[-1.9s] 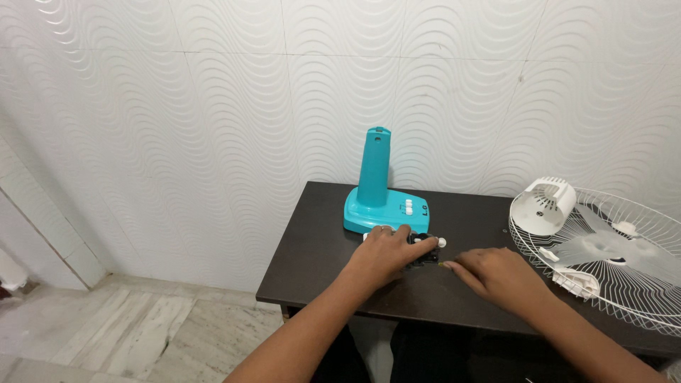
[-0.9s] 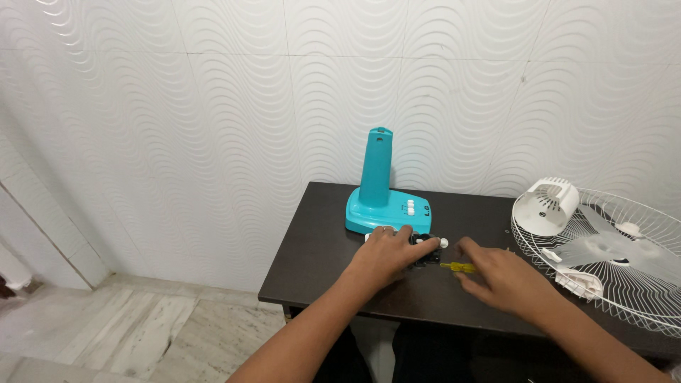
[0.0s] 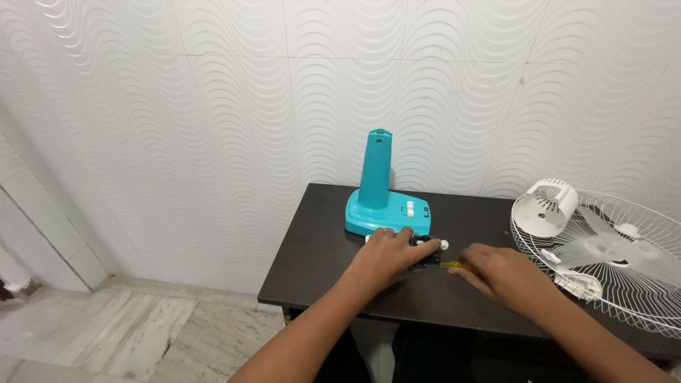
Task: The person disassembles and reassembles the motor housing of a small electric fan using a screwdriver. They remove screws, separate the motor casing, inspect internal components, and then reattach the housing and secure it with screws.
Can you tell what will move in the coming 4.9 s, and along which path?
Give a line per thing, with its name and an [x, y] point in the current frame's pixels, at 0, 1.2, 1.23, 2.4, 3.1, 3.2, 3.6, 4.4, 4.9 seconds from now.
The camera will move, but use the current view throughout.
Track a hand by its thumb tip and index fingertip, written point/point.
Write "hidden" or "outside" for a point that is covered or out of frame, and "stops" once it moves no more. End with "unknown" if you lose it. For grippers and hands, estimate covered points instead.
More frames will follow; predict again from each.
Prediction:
right hand: [457, 274]/[465, 264] [451, 275]/[464, 264] [451, 275]/[462, 262] [451, 274]/[465, 269] [451, 279]/[453, 266] [451, 276]/[462, 270] [453, 278]/[459, 268] [452, 282]/[453, 267] [443, 277]/[444, 270]

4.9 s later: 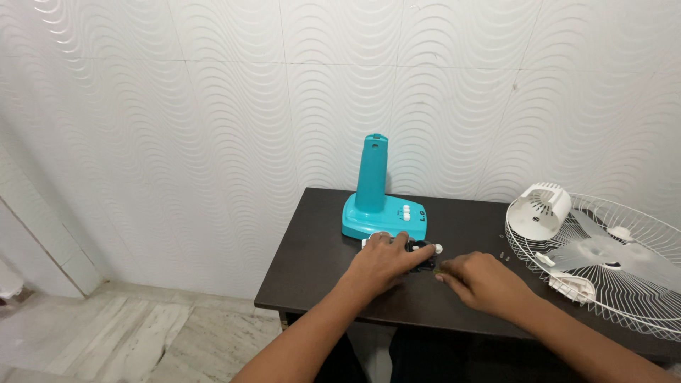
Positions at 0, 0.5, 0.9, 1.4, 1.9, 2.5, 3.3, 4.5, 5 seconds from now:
yellow screwdriver: [441, 271] [453, 275] [456, 277] [483, 277] [490, 285] stops
small metal screw: [508, 259] [508, 259] [508, 259] [508, 259] hidden hidden [433, 274] [442, 248] [433, 246]
left hand: [405, 264]/[434, 246] [409, 258]/[437, 247] [413, 258]/[440, 249] [405, 258]/[435, 239] [404, 252]/[437, 238] [407, 268]/[432, 245] [418, 281]/[414, 244] [417, 270]/[442, 222] [417, 270]/[441, 223]
right hand: [439, 278]/[439, 271] [438, 276]/[440, 272] [444, 279]/[447, 280] [482, 288]/[484, 278] [507, 258]/[516, 257] [503, 257]/[507, 258] [441, 281]/[438, 272] [445, 254]/[447, 248] [436, 253]/[437, 247]

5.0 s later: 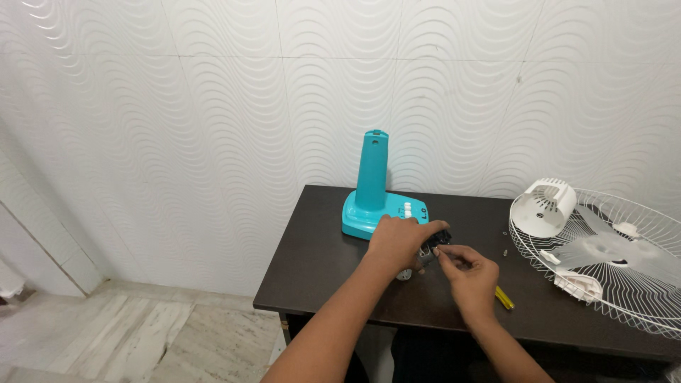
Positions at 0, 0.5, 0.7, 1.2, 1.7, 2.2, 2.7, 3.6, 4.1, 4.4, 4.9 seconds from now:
yellow screwdriver: [502, 297] [502, 297] [502, 297] [486, 284] [476, 269] [458, 264] [456, 264] [457, 261] [465, 266] [454, 264] [467, 272]
left hand: [420, 272]/[443, 224] [421, 270]/[445, 224] [421, 271]/[445, 224] [416, 277]/[446, 229] [415, 277]/[449, 234] [414, 280]/[450, 237] stops
right hand: [439, 254]/[439, 248] [439, 259]/[436, 247] [440, 258]/[437, 247] [489, 291]/[500, 285] [485, 282]/[478, 258] [475, 280]/[460, 259] [473, 278]/[460, 258] [465, 268]/[469, 257] [465, 274]/[468, 252] [460, 270]/[467, 255] [468, 272]/[465, 250]

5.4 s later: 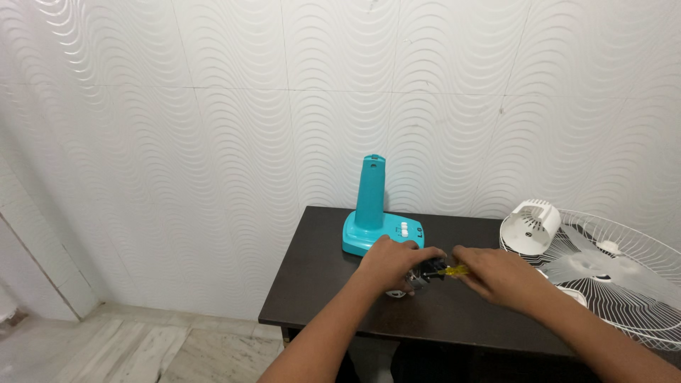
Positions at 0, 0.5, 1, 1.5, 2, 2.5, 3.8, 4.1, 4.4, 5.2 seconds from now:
yellow screwdriver: [453, 271] [446, 276] [453, 274] [452, 275] [451, 273] [440, 274] [438, 277] [438, 280] [438, 281] [435, 293]
left hand: [410, 294]/[442, 253] [410, 295]/[442, 255] [410, 296]/[439, 254] [408, 298]/[441, 255] [412, 291]/[443, 251] [409, 297]/[442, 254] [404, 295]/[421, 254] stops
right hand: [454, 280]/[458, 265] [453, 281]/[461, 271] [451, 282]/[454, 265] [452, 283]/[454, 265] [452, 282]/[451, 268] [448, 283]/[443, 267] [451, 290]/[445, 273] [451, 293]/[443, 277] [446, 293]/[443, 282] [444, 300]/[442, 290]

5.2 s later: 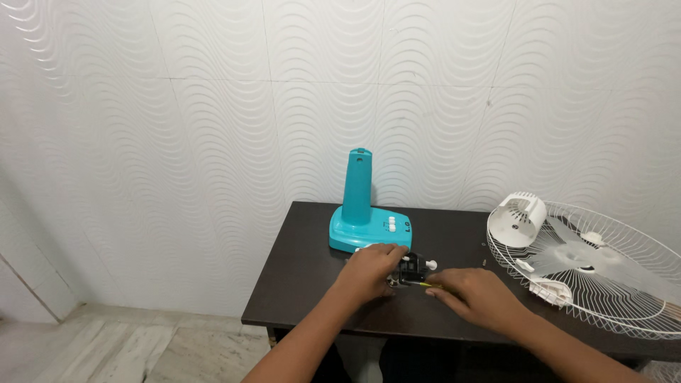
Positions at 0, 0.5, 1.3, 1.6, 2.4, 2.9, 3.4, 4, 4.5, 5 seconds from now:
yellow screwdriver: [425, 284] [458, 274] [453, 279] stops
fan motor with black gearbox: [398, 269] [386, 266] [393, 263] [390, 262] [386, 261] [381, 257] [380, 255] [382, 255] [379, 261] [378, 261]
small metal screw: [484, 262] [484, 262] [484, 262] [484, 262] [484, 262] [484, 262] [484, 262] [478, 252] [465, 252] [467, 253]
left hand: [390, 292]/[405, 249] [384, 286]/[393, 237] [390, 278]/[395, 235] [390, 282]/[389, 231] [391, 281]/[384, 242] [400, 270]/[370, 240] [399, 265]/[369, 240] [401, 267]/[370, 242] [399, 272]/[370, 243] [399, 278]/[365, 250]
right hand: [433, 291]/[431, 281] [456, 283]/[457, 269] [391, 285]/[410, 242] [391, 284]/[400, 245] [414, 272]/[405, 232] [473, 264]/[489, 264] [475, 263]/[488, 256] [477, 263]/[486, 261] [467, 259]/[474, 257] [468, 261]/[476, 259]

